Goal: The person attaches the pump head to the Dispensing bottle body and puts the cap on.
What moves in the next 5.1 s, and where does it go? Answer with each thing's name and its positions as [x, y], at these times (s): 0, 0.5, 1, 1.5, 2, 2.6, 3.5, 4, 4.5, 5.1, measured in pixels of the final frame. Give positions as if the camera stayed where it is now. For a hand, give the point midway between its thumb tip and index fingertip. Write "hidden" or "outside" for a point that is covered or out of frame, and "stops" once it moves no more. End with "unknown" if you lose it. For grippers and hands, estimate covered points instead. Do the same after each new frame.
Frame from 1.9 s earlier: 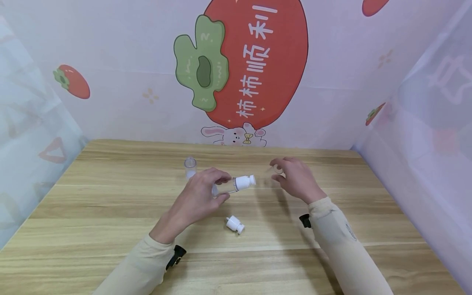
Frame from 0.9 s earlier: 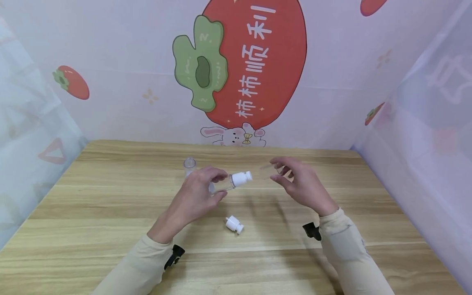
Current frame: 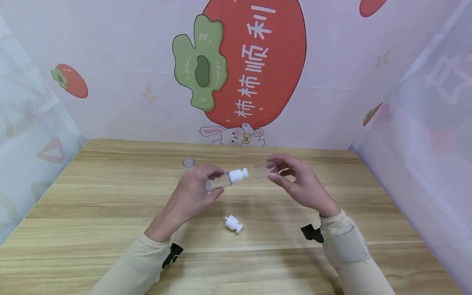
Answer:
clear bottle with white pump: [226, 179] [228, 181] [229, 182] [231, 182] [231, 183] [233, 184] [232, 185] [233, 184] [222, 174] [220, 168]
clear plastic cap: [265, 170] [259, 171] [255, 174] [253, 175] [251, 177] [248, 181] [246, 181] [247, 181] [234, 166] [226, 160]
left hand: [220, 183] [221, 185] [223, 186] [223, 187] [224, 187] [228, 189] [229, 190] [230, 190] [219, 180] [214, 174]
right hand: [264, 170] [260, 172] [256, 174] [253, 175] [251, 177] [245, 183] [244, 185] [245, 184] [246, 183] [244, 200]

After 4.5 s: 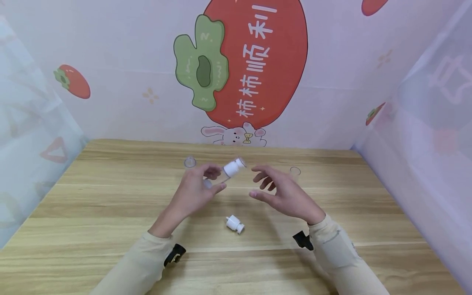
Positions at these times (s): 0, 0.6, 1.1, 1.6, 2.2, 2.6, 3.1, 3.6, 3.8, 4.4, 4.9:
clear plastic cap: [235, 166] [227, 160] [223, 159] [224, 156] stops
left hand: [220, 179] [215, 173] [217, 171] [219, 167] [220, 166] [220, 167] [216, 169] [212, 173] [210, 173] [201, 165] [185, 157]
right hand: [247, 183] [245, 200] [245, 202] [242, 207] [238, 213] [238, 213] [237, 212] [238, 211] [238, 209] [236, 211] [234, 215]

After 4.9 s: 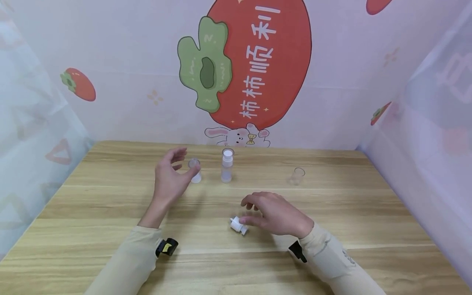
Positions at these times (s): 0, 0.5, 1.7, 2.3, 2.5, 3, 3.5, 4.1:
clear bottle body: [195, 170] [195, 170] [195, 174] [201, 168] [203, 168] [208, 170] [215, 175] [219, 180]
white pump head: [238, 225] [238, 225] [238, 224] [238, 226] [238, 225] [241, 213] [247, 203] [255, 190]
left hand: [189, 158] [190, 165] [191, 172] [198, 164] [202, 165] [210, 171] [219, 176] [218, 179]
right hand: [238, 216] [236, 220] [232, 226] [233, 230] [233, 229] [236, 217] [240, 207] [247, 193]

